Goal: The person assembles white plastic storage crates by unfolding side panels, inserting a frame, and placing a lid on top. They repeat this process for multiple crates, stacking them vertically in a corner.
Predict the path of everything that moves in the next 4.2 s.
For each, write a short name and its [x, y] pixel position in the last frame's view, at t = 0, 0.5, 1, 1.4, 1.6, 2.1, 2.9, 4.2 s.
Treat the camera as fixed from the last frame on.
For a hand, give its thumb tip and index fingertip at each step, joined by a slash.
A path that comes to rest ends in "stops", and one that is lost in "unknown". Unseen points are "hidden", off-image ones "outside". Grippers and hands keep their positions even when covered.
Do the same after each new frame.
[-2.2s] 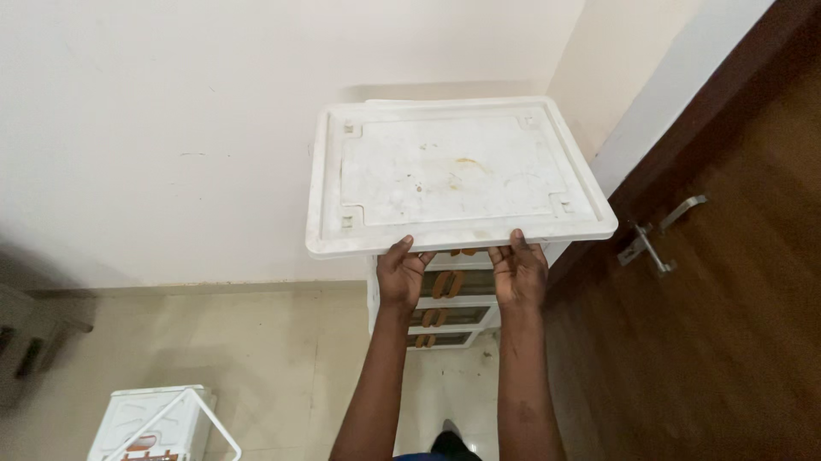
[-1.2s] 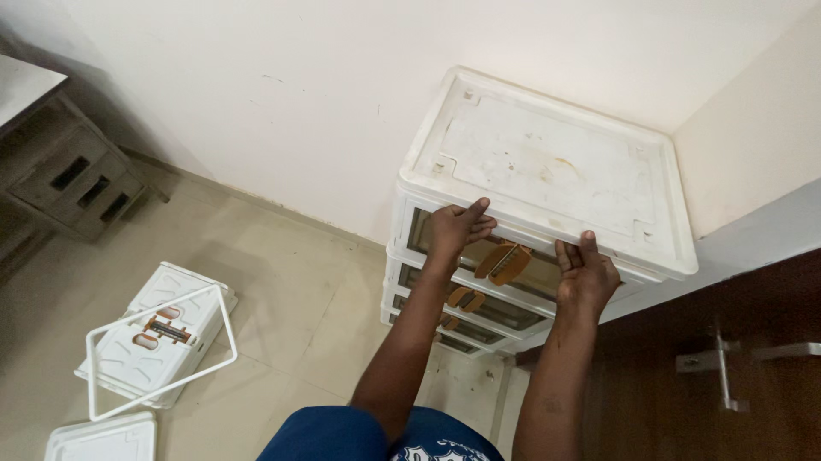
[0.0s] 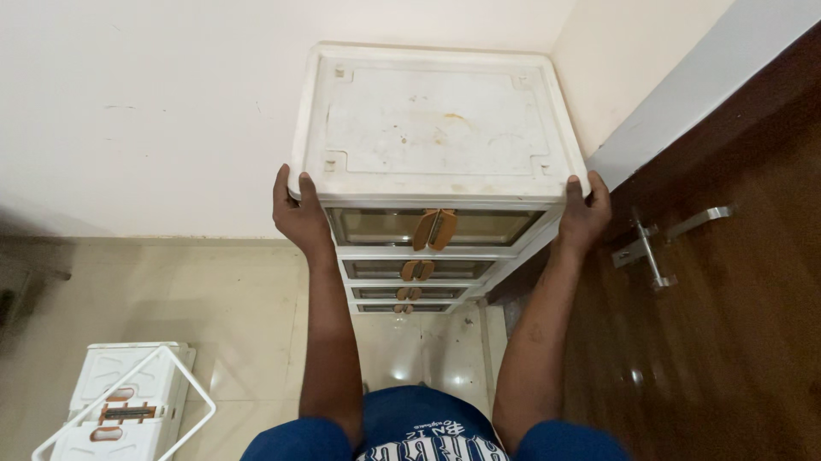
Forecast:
left hand: [302, 174]/[284, 165] [298, 178]/[280, 168] [355, 185]/[353, 179] [350, 181]/[350, 172] [351, 186]/[356, 176] [264, 237]/[278, 207] outside/[24, 388] outside
right hand: [573, 180]/[590, 172] [558, 183]/[583, 173] [499, 182]/[518, 177] [498, 177]/[504, 170] [478, 184]/[480, 175] [398, 198]/[396, 183] [179, 317]/[171, 301] [168, 393]/[169, 385]

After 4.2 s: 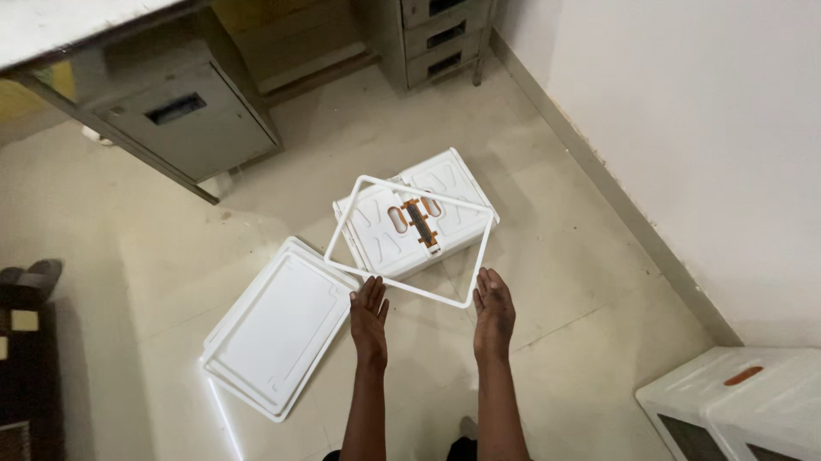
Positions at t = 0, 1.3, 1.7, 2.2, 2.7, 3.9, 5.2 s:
white rectangular plastic frame: [410, 241] [400, 255] [329, 259] [271, 322] stops
white folding crate with orange handles: [417, 220] [417, 220] [417, 220] [417, 220] [417, 220] [398, 249] [444, 221]
left hand: [352, 296]/[371, 279] [379, 282]/[379, 283] [324, 305]/[326, 304] [277, 357]/[281, 356] [344, 317]/[352, 316] [363, 287]/[369, 286] [356, 284]/[366, 270]
right hand: [496, 284]/[491, 273] [427, 294]/[426, 295] [372, 288]/[371, 289] [312, 320]/[314, 320] [371, 305]/[370, 308] [426, 262]/[427, 259] [495, 283]/[498, 278]

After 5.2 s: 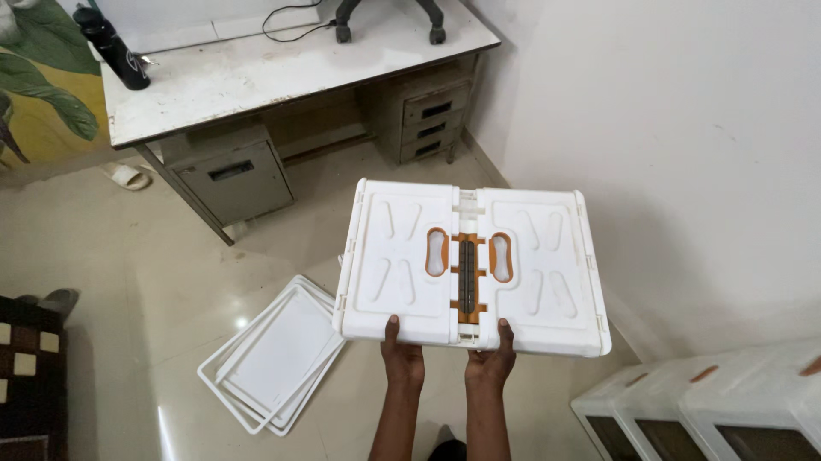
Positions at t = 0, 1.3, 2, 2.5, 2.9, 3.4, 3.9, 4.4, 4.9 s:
white folding crate with orange handles: [470, 271] hidden outside outside hidden hidden outside outside outside
left hand: [395, 318]/[394, 306] outside outside outside outside outside outside outside outside
right hand: [502, 319]/[500, 315] outside outside outside outside outside outside outside outside

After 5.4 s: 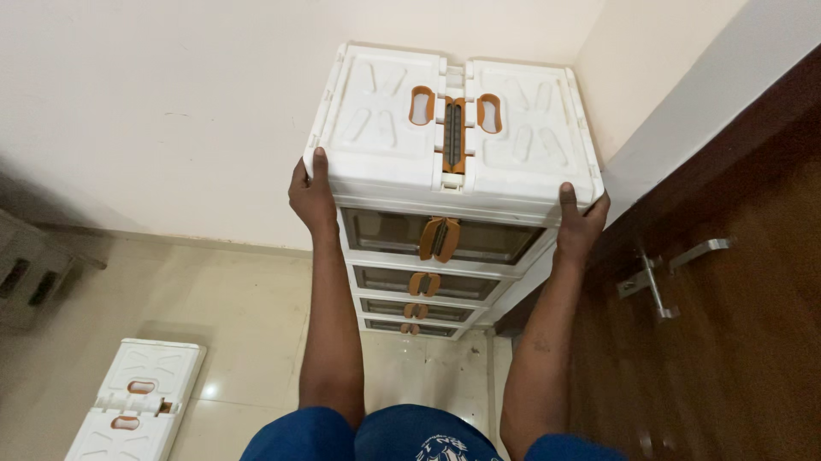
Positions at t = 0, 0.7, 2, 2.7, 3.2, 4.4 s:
left hand: [321, 153]/[323, 157] [436, 194]/[437, 174] [355, 128]/[347, 92] [305, 128]/[274, 105] [317, 161]/[300, 144] [453, 108]/[452, 98]
right hand: [565, 183]/[593, 179] [453, 201]/[460, 169] [619, 150]/[660, 136] [632, 164]/[667, 164] [617, 179]/[627, 194] [483, 118]/[476, 99]

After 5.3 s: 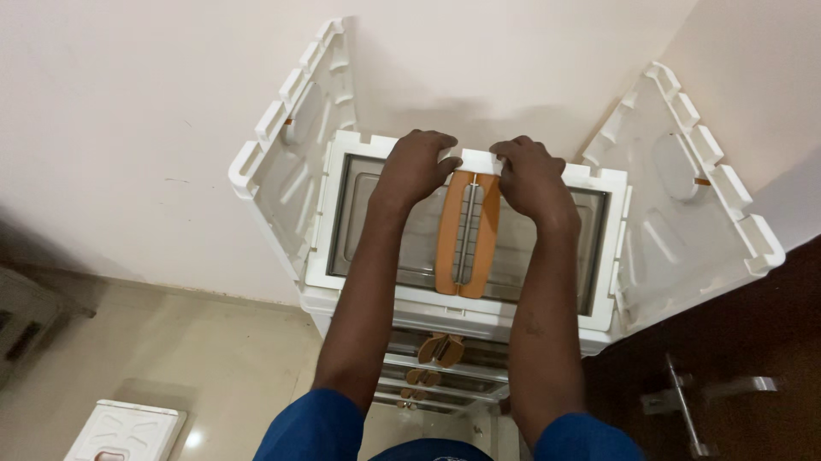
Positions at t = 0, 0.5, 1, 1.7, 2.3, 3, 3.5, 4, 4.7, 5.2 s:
white folding crate with orange handles: [468, 218] [478, 201] [484, 211] [484, 216] [476, 219] [463, 209] [455, 212] [456, 210] stops
left hand: [457, 163]/[454, 144] [434, 164]/[447, 144] [260, 192]/[247, 161] [259, 191]/[239, 155] [273, 197]/[243, 159] [424, 213]/[423, 184] [496, 218]/[494, 201] [501, 223]/[500, 206] [437, 79]/[453, 74] [480, 88]/[448, 124]
right hand: [506, 168]/[493, 158] [514, 179]/[515, 157] [517, 209]/[514, 192] [523, 229]/[520, 215] [525, 228]/[530, 220] [743, 275]/[756, 257] [751, 252]/[755, 242] [749, 248]/[751, 240] [607, 137]/[589, 108] [483, 141]/[492, 157]

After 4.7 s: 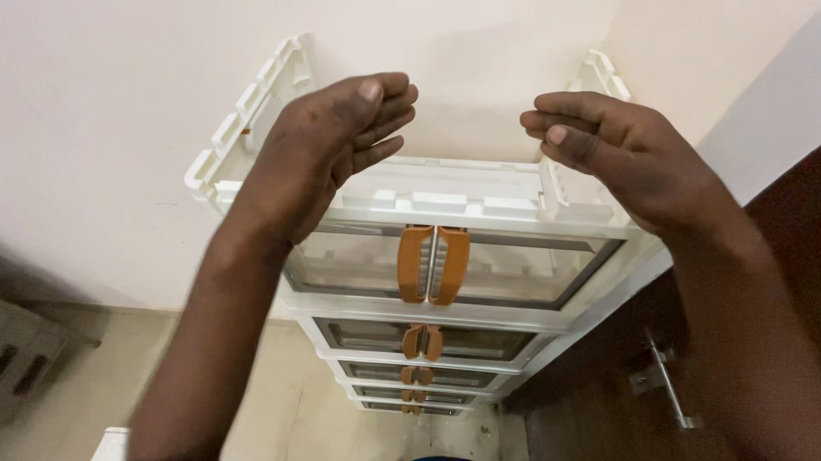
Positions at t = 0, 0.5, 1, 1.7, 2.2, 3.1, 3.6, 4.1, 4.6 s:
white folding crate with orange handles: [430, 211] [430, 211] [430, 211] [430, 211] [446, 225] [409, 180] [430, 177] [446, 172] [453, 178]
left hand: [372, 90]/[397, 83] [434, 93]/[412, 131] [411, 193]/[390, 205] [364, 219]/[364, 227] [383, 225]/[381, 232] [345, 93]/[334, 100] [307, 41]/[310, 45] [321, 56]/[316, 35] [323, 53]/[318, 32]
right hand: [554, 132]/[541, 104] [443, 145]/[458, 160] [433, 227]/[427, 211] [444, 272]/[443, 268] [457, 294]/[464, 291] [419, 198]/[412, 194] [419, 105]/[386, 79] [427, 59]/[416, 21] [433, 54]/[439, 33]

